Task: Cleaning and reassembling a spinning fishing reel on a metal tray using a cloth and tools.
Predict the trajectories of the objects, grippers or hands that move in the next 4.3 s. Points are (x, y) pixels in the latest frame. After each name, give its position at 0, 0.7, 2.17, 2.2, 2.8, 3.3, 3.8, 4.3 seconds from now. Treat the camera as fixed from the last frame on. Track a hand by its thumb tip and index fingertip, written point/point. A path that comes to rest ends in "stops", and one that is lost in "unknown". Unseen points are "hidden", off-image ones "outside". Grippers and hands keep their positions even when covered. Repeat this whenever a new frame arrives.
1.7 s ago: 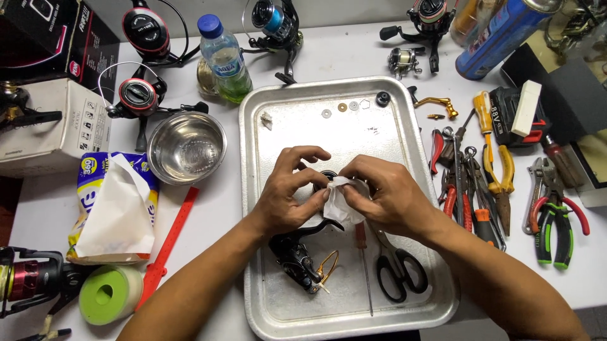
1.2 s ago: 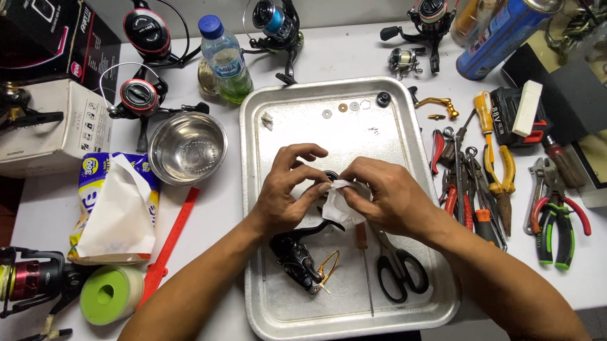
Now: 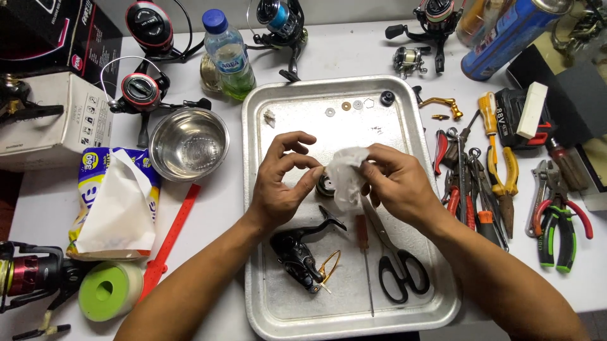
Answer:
crumpled white tissue: (347, 174) (338, 188) (335, 195) (336, 195) (351, 172) (338, 186) (338, 183) (336, 190)
left hand: (320, 169)/(318, 168) (331, 185)/(328, 180) (328, 187)/(332, 184) (328, 187)/(332, 184) (320, 169)/(317, 171) (332, 181)/(329, 180) (322, 168)/(321, 167) (332, 186)/(330, 184)
right hand: (361, 164)/(351, 161) (340, 186)/(343, 186) (342, 192)/(351, 192) (342, 192)/(352, 193) (363, 173)/(366, 172) (343, 187)/(346, 180) (344, 184)/(340, 169) (346, 188)/(343, 181)

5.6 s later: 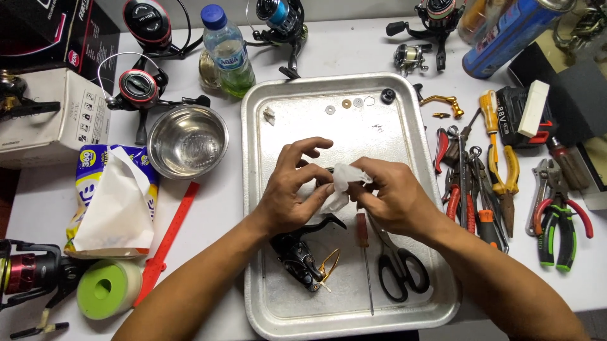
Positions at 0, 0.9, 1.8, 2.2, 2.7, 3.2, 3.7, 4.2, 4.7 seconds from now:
crumpled white tissue: (342, 184) (347, 177) (346, 192) (348, 189) (343, 188) (347, 184) (347, 186) (347, 185) (396, 230)
left hand: (334, 184)/(332, 184) (332, 182)/(332, 178) (333, 185)/(331, 182) (334, 186)/(333, 183) (334, 182)/(334, 180) (334, 181)/(332, 178) (331, 179)/(331, 180) (331, 176)/(327, 175) (320, 169)/(319, 168)
right hand: (346, 185)/(344, 179) (344, 181)/(340, 171) (347, 186)/(341, 181) (345, 182)/(342, 174) (349, 183)/(344, 178) (347, 180)/(342, 175) (349, 182)/(344, 172) (348, 183)/(341, 173) (393, 226)/(392, 195)

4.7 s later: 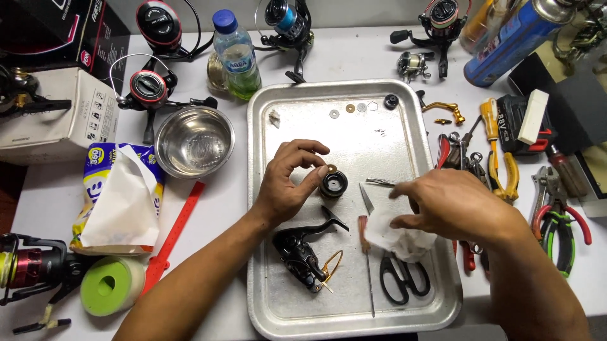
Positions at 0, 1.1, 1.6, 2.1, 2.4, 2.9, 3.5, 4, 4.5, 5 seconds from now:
brown drag washer: (330, 170) (340, 142) (343, 129) (340, 123) (339, 111) (327, 109) stops
metal tweezers: (382, 183) (382, 183) (382, 183) (382, 183) (382, 183) (382, 183) (381, 182) (362, 183) stops
left hand: (325, 170)/(324, 170) (340, 188)/(334, 161) (339, 182)/(332, 159) (338, 182)/(332, 159) (338, 183)/(333, 159) (341, 192)/(337, 159) (343, 200)/(337, 170) (345, 198)/(341, 168) (343, 191)/(337, 161) (342, 189)/(337, 160)
right hand: (395, 229)/(395, 198) (344, 144)/(348, 140) (350, 131)/(349, 129) (343, 123)/(345, 121) (345, 112)/(349, 108) (333, 107)/(336, 102) (393, 188)/(390, 176) (374, 197)/(374, 188) (367, 196)/(372, 192) (360, 188)/(358, 179)

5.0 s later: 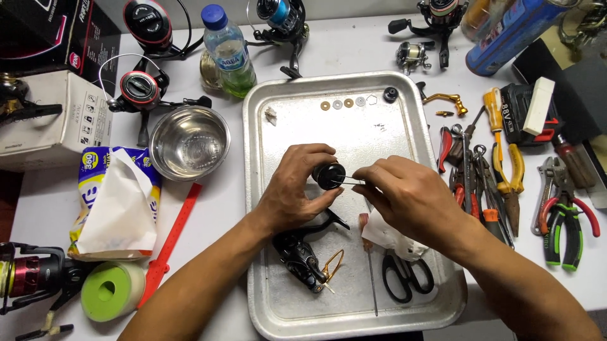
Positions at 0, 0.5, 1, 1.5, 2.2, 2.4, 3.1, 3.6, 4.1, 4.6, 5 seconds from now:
crumpled white tissue: (393, 236) (393, 236) (393, 236) (393, 236) (393, 236) (393, 236) (393, 236) (393, 236) (395, 239) (350, 205) (333, 200)
black reel spool: (330, 175) (331, 177) (328, 172) (328, 171) (319, 164) stops
silver drag washer: hidden hidden hidden (341, 202) (341, 202) (340, 202) (347, 184) (335, 172) (339, 175) (345, 192) hidden
metal tweezers: (358, 181) (358, 180) (360, 181) (360, 177) (353, 185) (345, 198) (363, 173) (374, 178) (381, 185) hidden hidden
left hand: (341, 189)/(335, 159) (342, 189)/(338, 161) (339, 183)/(335, 156) (339, 183)/(334, 155) (332, 178)/(318, 150) (331, 178)/(319, 149) (342, 191)/(341, 180) (331, 174)/(328, 171) (334, 177)/(332, 175) (339, 193)/(339, 191) (336, 189)/(336, 186)
right hand: (360, 187)/(358, 178) (358, 185)/(357, 178) (362, 184)/(359, 178) (366, 182)/(360, 172) (359, 202)/(358, 191) (356, 209)/(349, 198) (356, 189)/(349, 179) (386, 183)/(389, 175) (397, 236)/(395, 223) (358, 191)/(353, 181) (352, 198)/(342, 179)

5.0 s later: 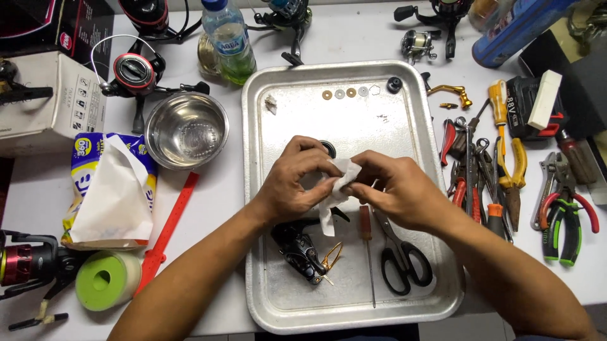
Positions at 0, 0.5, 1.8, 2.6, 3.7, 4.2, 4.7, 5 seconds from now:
crumpled white tissue: (337, 191) (348, 178) (350, 178) (339, 193) (342, 198) (339, 191) (347, 177) (380, 169)
left hand: (338, 180)/(338, 177) (334, 177)/(341, 167) (336, 179)/(346, 158) (342, 182)/(347, 168) (340, 181)/(349, 164) (343, 180)/(346, 170) (328, 161)/(328, 156) (334, 168)/(333, 162)
right hand: (354, 190)/(344, 170) (367, 168)/(356, 163) (359, 173)/(359, 178) (352, 181)/(349, 180) (351, 180)/(356, 185) (352, 179)/(349, 176) (377, 160)/(356, 154) (354, 171)/(346, 157)

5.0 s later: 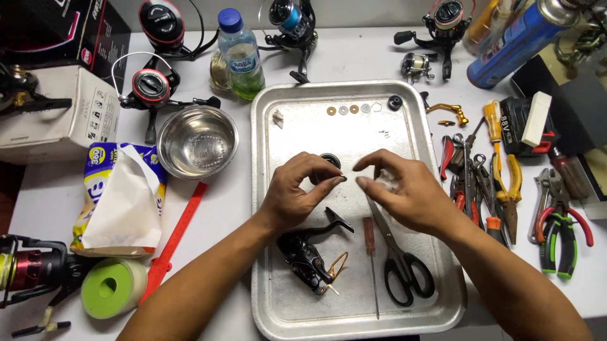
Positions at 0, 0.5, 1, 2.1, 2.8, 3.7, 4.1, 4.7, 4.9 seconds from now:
crumpled white tissue: (386, 180) (379, 143) hidden hidden hidden (393, 234) stops
black reel spool: (328, 164) (328, 164) (328, 164) (324, 168) (329, 171) (343, 187) stops
silver drag washer: (341, 178) (332, 115) (318, 111) stops
metal tweezers: hidden (389, 191) (389, 191) (389, 191) (389, 191) (386, 170) (366, 195) stops
left hand: (340, 180)/(339, 174) (318, 157)/(313, 141) (310, 154)/(309, 141) (335, 185)/(322, 152) (337, 187)/(331, 155) (349, 201)/(351, 169) (347, 197)/(354, 169) (344, 192)/(352, 168) (345, 192)/(352, 167)
right hand: (360, 182)/(351, 169) (339, 117)/(342, 112) (327, 106)/(330, 102) unknown

